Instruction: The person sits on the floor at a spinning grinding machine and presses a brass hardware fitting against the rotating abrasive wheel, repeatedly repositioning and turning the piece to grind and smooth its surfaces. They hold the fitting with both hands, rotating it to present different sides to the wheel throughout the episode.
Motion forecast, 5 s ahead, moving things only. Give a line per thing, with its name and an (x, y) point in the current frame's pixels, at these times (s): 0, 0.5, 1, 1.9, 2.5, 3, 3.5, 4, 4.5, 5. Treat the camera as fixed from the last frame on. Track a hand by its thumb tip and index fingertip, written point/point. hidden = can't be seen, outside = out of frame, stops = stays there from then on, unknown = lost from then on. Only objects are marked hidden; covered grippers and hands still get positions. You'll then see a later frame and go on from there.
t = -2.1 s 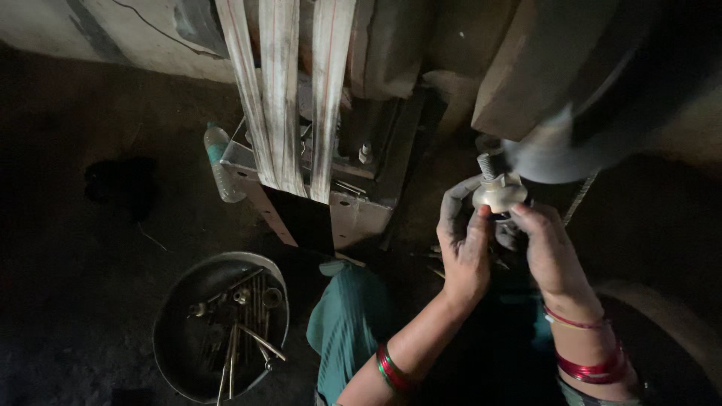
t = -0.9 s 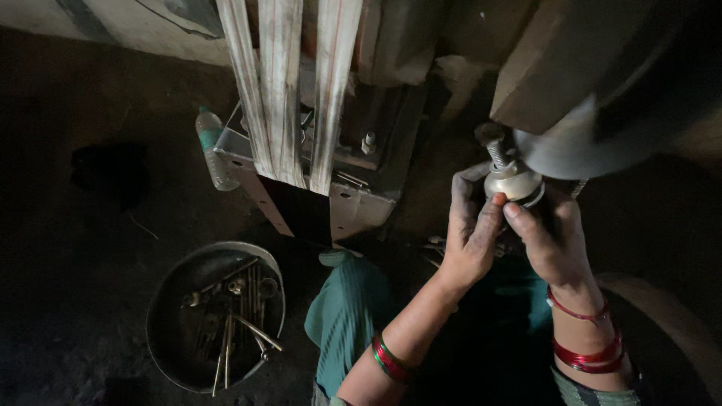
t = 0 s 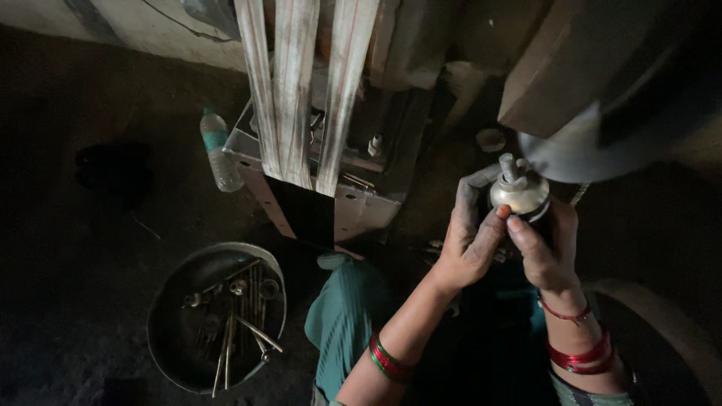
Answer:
shiny brass dome fitting: (519, 193) (517, 184) (517, 192) (497, 198) (511, 191) (510, 202) (509, 196) (507, 186) (514, 192) (516, 189)
threaded steel rod: (510, 169) (510, 157) (515, 169) (517, 206) (497, 196) (495, 205) (479, 205) (453, 205) hidden hidden
left hand: (506, 210)/(501, 171) (504, 196)/(501, 167) (504, 210)/(499, 173) (506, 220)/(478, 179) (515, 210)/(490, 169) (518, 224)/(498, 180) (531, 213)/(501, 180) (532, 197)/(503, 174) (533, 202)/(500, 174) (541, 201)/(507, 166)
right hand: (515, 220)/(507, 200) (517, 208)/(508, 184) (518, 224)/(515, 199) (511, 205)/(495, 180) (509, 216)/(484, 198) (506, 227)/(498, 211) (521, 220)/(504, 213) (522, 209)/(505, 207) (514, 220)/(505, 206) (543, 208)/(517, 187)

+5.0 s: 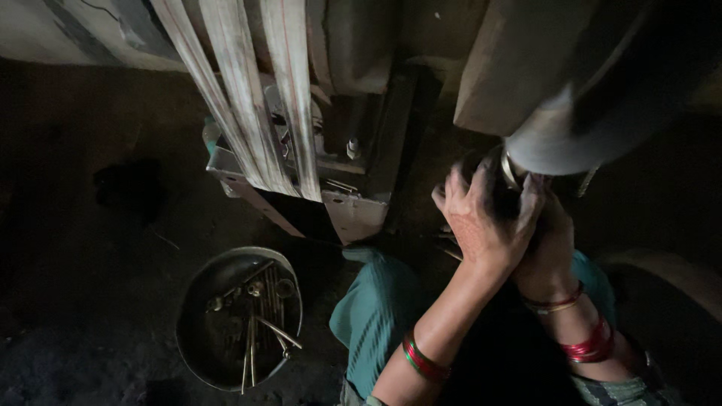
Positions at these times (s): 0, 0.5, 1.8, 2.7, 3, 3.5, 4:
shiny brass dome fitting: (513, 170) (511, 166) (525, 181) (501, 169) (508, 184) (507, 180) (512, 184)
left hand: (538, 181)/(499, 148) (533, 181)/(494, 150) (541, 197)/(507, 169) (512, 192)/(487, 166) (514, 209)/(484, 177) (510, 206)/(485, 173) (520, 209)/(489, 177)
right hand: (545, 186)/(516, 167) (531, 193)/(510, 175) (536, 199)/(517, 178) (525, 196)/(504, 191) (524, 205)/(515, 192) (509, 217)/(507, 203) (508, 214)/(509, 195)

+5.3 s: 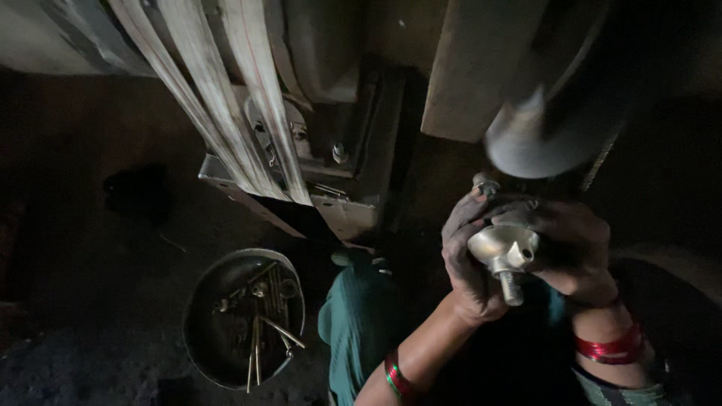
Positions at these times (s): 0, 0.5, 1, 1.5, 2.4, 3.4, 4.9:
shiny brass dome fitting: (504, 246) (518, 251) (510, 247) (492, 211) (504, 181) (489, 169) (504, 189)
threaded steel rod: (508, 280) (519, 283) (536, 250) (526, 211) hidden hidden (542, 183)
left hand: (526, 264)/(480, 224) (525, 282)/(506, 227) (521, 279)/(500, 235) (513, 240)/(479, 195) (513, 217)/(475, 172) (506, 191)/(482, 149) (513, 225)/(487, 166)
right hand: (523, 259)/(509, 218) (521, 276)/(527, 217) (535, 256)/(537, 239) (531, 219)/(542, 196) (553, 176)/(628, 171) (545, 158)/(551, 186) (526, 202)/(531, 194)

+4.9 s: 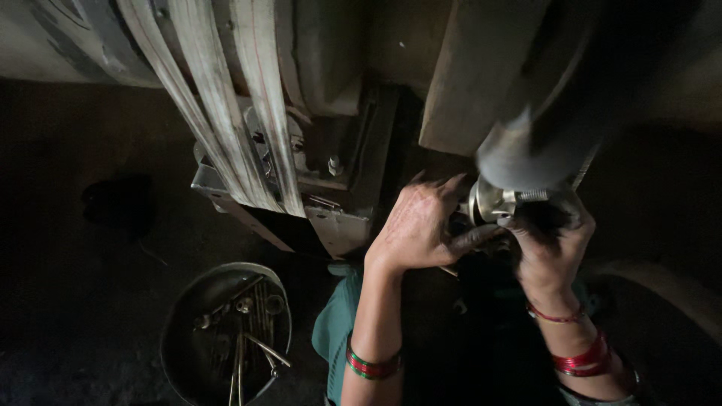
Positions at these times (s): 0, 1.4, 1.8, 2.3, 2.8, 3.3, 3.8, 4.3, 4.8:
shiny brass dome fitting: (490, 201) (478, 182) (481, 181) (486, 182) (509, 188) (495, 193) (536, 265) (536, 284) (516, 306)
threaded steel rod: (525, 196) hidden hidden hidden hidden hidden (576, 280) (566, 314) (549, 327)
left hand: (499, 235)/(473, 180) (477, 218)/(458, 163) (486, 213)/(458, 178) (494, 215)/(461, 159) (530, 204)/(498, 179) (508, 222)/(468, 188) (535, 300)/(512, 238) (512, 308)/(518, 247) (522, 342)/(521, 278)
right hand: (510, 213)/(514, 207) (492, 199)/(509, 183) (506, 190)/(512, 187) (522, 188)/(539, 171) (546, 184)/(567, 177) (526, 212)/(548, 192) (601, 272)/(595, 231) (559, 338)/(556, 265) (558, 324)/(582, 288)

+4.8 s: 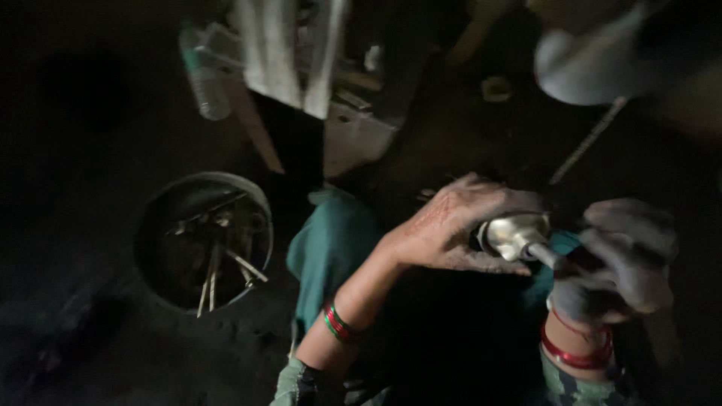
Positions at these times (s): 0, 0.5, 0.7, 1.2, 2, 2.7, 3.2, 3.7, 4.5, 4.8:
shiny brass dome fitting: (514, 236) (329, 255) (275, 271) (219, 276) hidden hidden hidden hidden hidden hidden
threaded steel rod: (544, 255) (404, 310) (400, 338) (418, 343) (377, 327) (314, 315) (316, 273) (362, 245) (337, 276) hidden
dull grey dome fitting: hidden hidden hidden hidden hidden hidden hidden (437, 245) (417, 298) (350, 263)
left hand: (511, 269)/(527, 209) (322, 260)/(339, 251) (272, 261)/(277, 250) (189, 264)/(203, 249) (374, 350)/(371, 326) (258, 280)/(275, 271) (274, 254)/(298, 248) (279, 231)/(304, 221) (327, 275)/(347, 262) (341, 272)/(358, 264)
right hand: (554, 252)/(588, 220) (404, 325)/(399, 304) (432, 348)/(430, 359) (445, 364)/(443, 372) (434, 351)/(438, 317) (500, 189)/(510, 181) (478, 192)/(479, 185) (438, 286)/(445, 267) (384, 347)/(402, 309) (366, 321)/(388, 284)

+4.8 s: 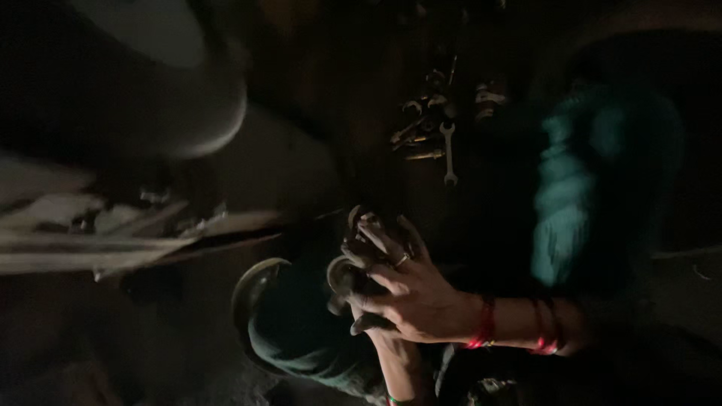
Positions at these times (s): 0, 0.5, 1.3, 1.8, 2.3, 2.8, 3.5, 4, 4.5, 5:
threaded steel rod: hidden hidden (367, 204) (399, 265) (366, 298) (366, 229) (324, 139) (336, 134) (301, 127) (305, 107)
dull grey dome fitting: (345, 276) (345, 253) (345, 224) (359, 280) (384, 292) (396, 221) (361, 134) (368, 126) (332, 120) (332, 90)
second dull grey dome fitting: hidden hidden (376, 163) (380, 274) (405, 286) (417, 208) (387, 132) (389, 116) (350, 105) (353, 74)
left hand: (368, 270)/(376, 253) (343, 248)/(352, 229) (321, 244)/(334, 214) (327, 283)/(338, 275) (324, 319)/(346, 302) (336, 255)/(324, 224) (376, 168)/(314, 134) (371, 156)/(328, 136) (348, 155)/(291, 117) (329, 109)/(279, 92)
right hand: (353, 333)/(338, 302) (416, 75)/(430, 60) (388, 156)/(385, 135) (402, 287)/(414, 265) (444, 264)/(418, 249) (448, 208)/(420, 189) (406, 146)/(381, 110) (422, 122)/(425, 93) (361, 138)/(353, 106) (342, 123)/(363, 76)

